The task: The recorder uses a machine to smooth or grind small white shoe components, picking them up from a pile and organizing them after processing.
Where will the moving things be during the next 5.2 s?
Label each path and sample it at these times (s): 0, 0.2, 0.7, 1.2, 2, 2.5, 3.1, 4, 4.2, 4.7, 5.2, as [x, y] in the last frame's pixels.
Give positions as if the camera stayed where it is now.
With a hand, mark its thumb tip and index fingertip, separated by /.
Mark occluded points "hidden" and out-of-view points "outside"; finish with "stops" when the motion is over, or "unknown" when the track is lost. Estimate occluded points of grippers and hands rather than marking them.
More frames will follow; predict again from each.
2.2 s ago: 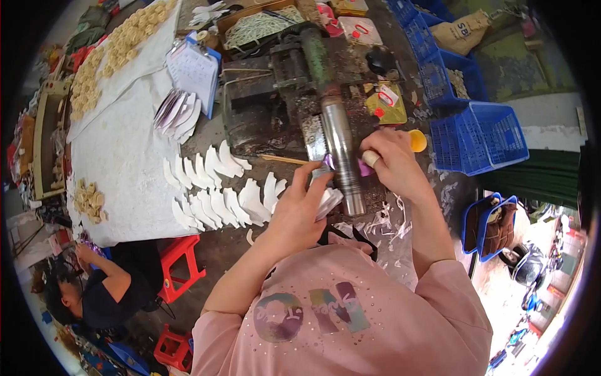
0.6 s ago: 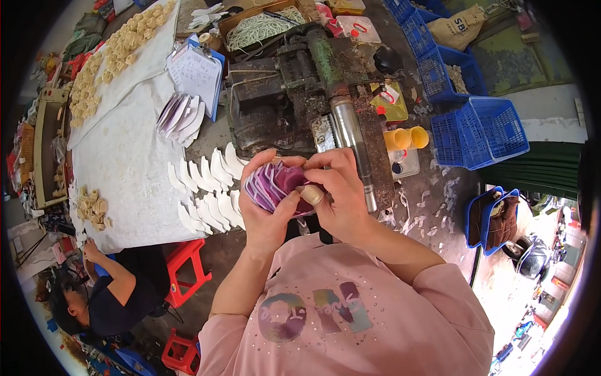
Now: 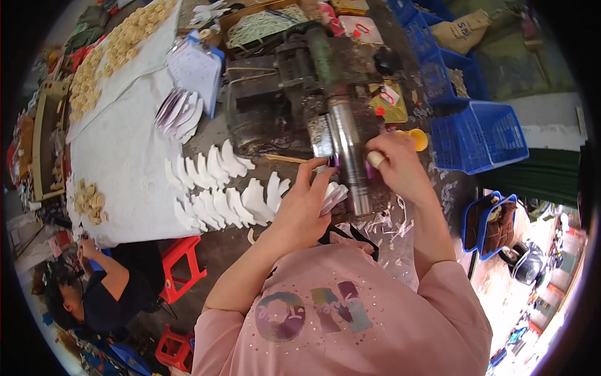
stack of purple and white shoe pieces: [333, 196] [306, 189] [260, 184] [218, 180] [254, 176] [287, 183] [288, 181] hidden hidden [241, 187] [273, 178]
curved purple and white shoe piece: [368, 169] [335, 175] [208, 165] hidden hidden [208, 168] stops
curved purple and white shoe piece: hidden hidden hidden hidden hidden hidden [382, 146] [194, 167] stops
left hand: [322, 211]/[333, 173] [299, 205]/[308, 172] [208, 197]/[216, 180] [231, 188]/[222, 154] [271, 173]/[246, 141] [310, 199]/[288, 140] [292, 197]/[297, 158] [195, 196]/[201, 178] [198, 201]/[207, 185] [252, 195]/[243, 151] [296, 185]/[275, 145]
right hand: [376, 156]/[371, 146] [386, 147]/[386, 134] [392, 150]/[388, 137] [344, 172]/[338, 159] [322, 187]/[332, 181] [316, 181]/[317, 176] [405, 148]/[400, 141] [398, 144]/[398, 134] [399, 142]/[398, 129] [290, 189]/[286, 170] [304, 182]/[306, 171]

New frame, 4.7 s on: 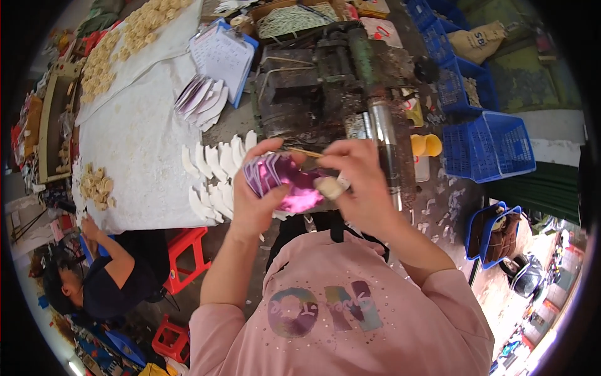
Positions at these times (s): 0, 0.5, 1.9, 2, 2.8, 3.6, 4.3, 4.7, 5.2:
stack of purple and white shoe pieces: [274, 179] [310, 172] hidden hidden [275, 177] [332, 179] [329, 179] [288, 166] [355, 190]
curved purple and white shoe piece: hidden hidden hidden hidden hidden hidden hidden [414, 157] [364, 169]
left hand: [287, 187]/[278, 143] [332, 180]/[313, 139] [199, 183]/[205, 168] [201, 185]/[208, 170] [283, 187]/[270, 141] [353, 185]/[326, 138] [361, 200]/[322, 131] [316, 175]/[298, 132] [350, 203]/[356, 168]
right hand: [324, 184]/[323, 165] [338, 177]/[343, 167] [424, 144]/[425, 133] [424, 143]/[426, 132] [334, 180]/[332, 162] [361, 184]/[364, 180] [362, 188]/[370, 180] [415, 165]/[421, 161] [409, 148]/[406, 138]

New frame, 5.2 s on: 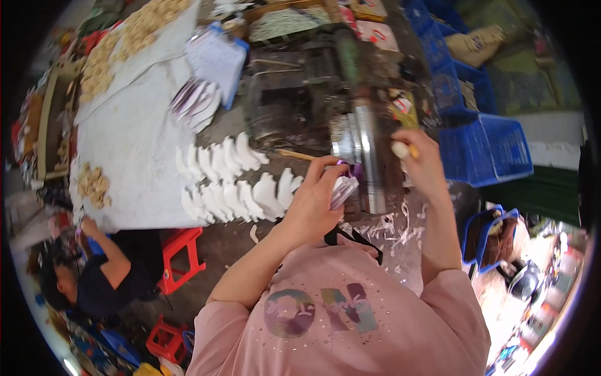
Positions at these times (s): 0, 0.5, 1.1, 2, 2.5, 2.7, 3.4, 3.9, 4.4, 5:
stack of purple and white shoe pieces: [343, 191] [268, 177] [195, 165] [284, 175] [290, 176] [277, 176] [306, 183] [304, 198] [300, 186] [168, 183]
curved purple and white shoe piece: [352, 169] [185, 162] hidden hidden hidden hidden hidden hidden hidden hidden
curved purple and white shoe piece: hidden hidden hidden hidden [317, 172] [392, 145] [337, 171] [335, 170] [316, 163] [181, 167]
left hand: [337, 203]/[345, 168] [177, 173]/[177, 156] [206, 170]/[202, 140] [307, 181]/[285, 146] [312, 178]/[291, 145] [298, 176]/[280, 143] [303, 194]/[309, 165] [300, 208]/[314, 180] [302, 199]/[306, 168] [174, 183]/[177, 176]
right hand: [400, 149]/[397, 139] [415, 147]/[415, 135] [368, 155]/[367, 139] [310, 177]/[316, 162] [325, 179]/[331, 169] [401, 148]/[405, 145] [403, 147]/[405, 130] [400, 139]/[405, 121] [407, 139]/[412, 122] [425, 145]/[431, 129]

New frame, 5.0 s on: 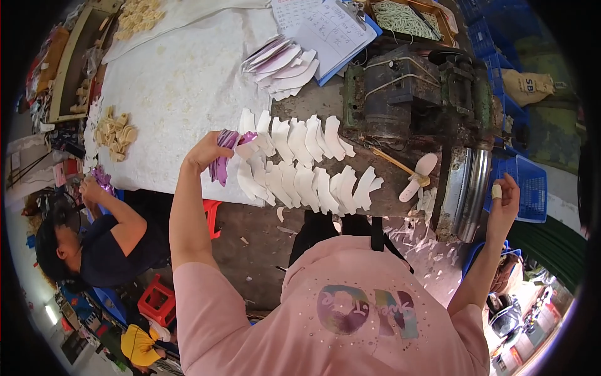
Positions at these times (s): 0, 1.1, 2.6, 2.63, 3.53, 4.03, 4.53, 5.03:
stack of purple and white shoe pieces: [223, 153] [377, 174] [433, 215] [438, 221] [414, 214] [398, 210] [437, 212] [443, 218]
curved purple and white shoe piece: [246, 138] [239, 127] stops
curved purple and white shoe piece: hidden hidden [475, 193] [471, 195] [361, 188] [366, 189] [372, 189] [379, 190]
left hand: [231, 155]/[235, 146] [396, 192]/[391, 135] [423, 216]/[443, 191] [429, 222]/[452, 201] [340, 220]/[354, 203] [413, 219]/[405, 172] [449, 222]/[444, 181] [435, 221]/[453, 196]
right hand: [497, 186]/[504, 174] [398, 182]/[400, 166] [486, 197]/[487, 193] [481, 198]/[480, 193] [487, 189]/[490, 177] [464, 217]/[472, 208] [452, 220]/[458, 218] [478, 194]/[475, 189]

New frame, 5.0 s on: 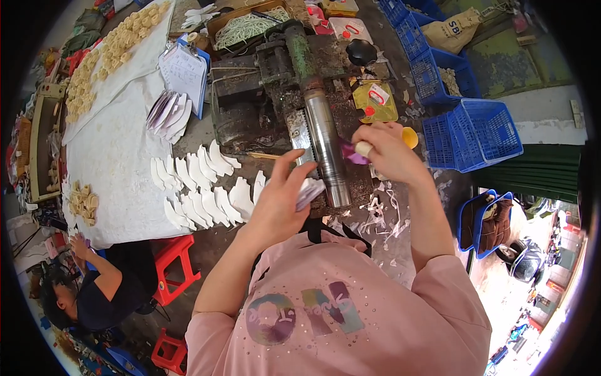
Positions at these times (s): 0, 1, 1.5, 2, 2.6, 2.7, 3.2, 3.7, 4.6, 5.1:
stack of purple and white shoe pieces: [310, 192] [249, 217] [253, 201] [257, 202] [256, 200] [254, 200] [223, 204] [238, 202] [272, 191] [234, 176]
curved purple and white shoe piece: [353, 152] [250, 199] [265, 204] [270, 208] [268, 205] [268, 204] hidden hidden hidden hidden
left hand: [303, 197]/[310, 164] [242, 227]/[250, 212] [256, 212]/[257, 197] [260, 212]/[261, 198] [259, 212]/[260, 195] [259, 211]/[258, 195] [230, 205]/[227, 182] [259, 203]/[238, 169] [297, 191]/[275, 158] [249, 174]/[223, 139]
right hand: [364, 150]/[357, 146] [364, 136]/[363, 124] [283, 222]/[275, 218] [282, 224]/[276, 220] [285, 221]/[276, 214] [285, 220]/[276, 213] [269, 210]/[266, 203] [261, 201]/[259, 191] [295, 188]/[303, 178] [368, 159]/[377, 154]

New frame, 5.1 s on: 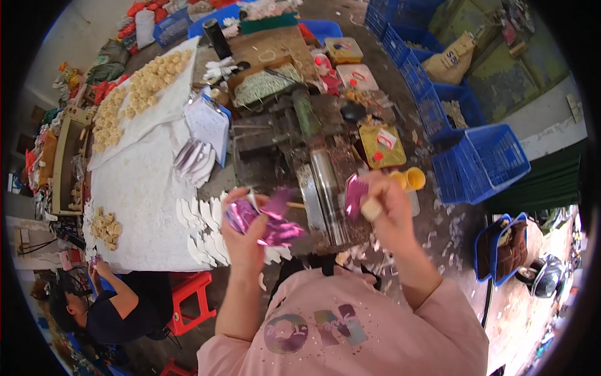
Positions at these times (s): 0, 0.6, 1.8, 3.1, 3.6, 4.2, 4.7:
stack of purple and white shoe pieces: [252, 218] [309, 228] [242, 238] [283, 228] [292, 243] [257, 250] [239, 243]
curved purple and white shoe piece: [354, 195] [316, 208] hidden hidden hidden hidden hidden
curved purple and white shoe piece: hidden hidden hidden [308, 211] [307, 210] [274, 236] [248, 245]
left hand: [264, 217]/[243, 187] [308, 239]/[310, 211] [254, 244]/[244, 210] [287, 236]/[287, 213] [293, 250]/[296, 224] [263, 262]/[266, 244] [240, 253]/[243, 237]
right hand: [359, 202]/[365, 197] [358, 182]/[360, 172] [298, 234]/[296, 221] [361, 185]/[360, 175] [359, 182]/[358, 170] [370, 182]/[368, 168] [374, 184]/[372, 171]

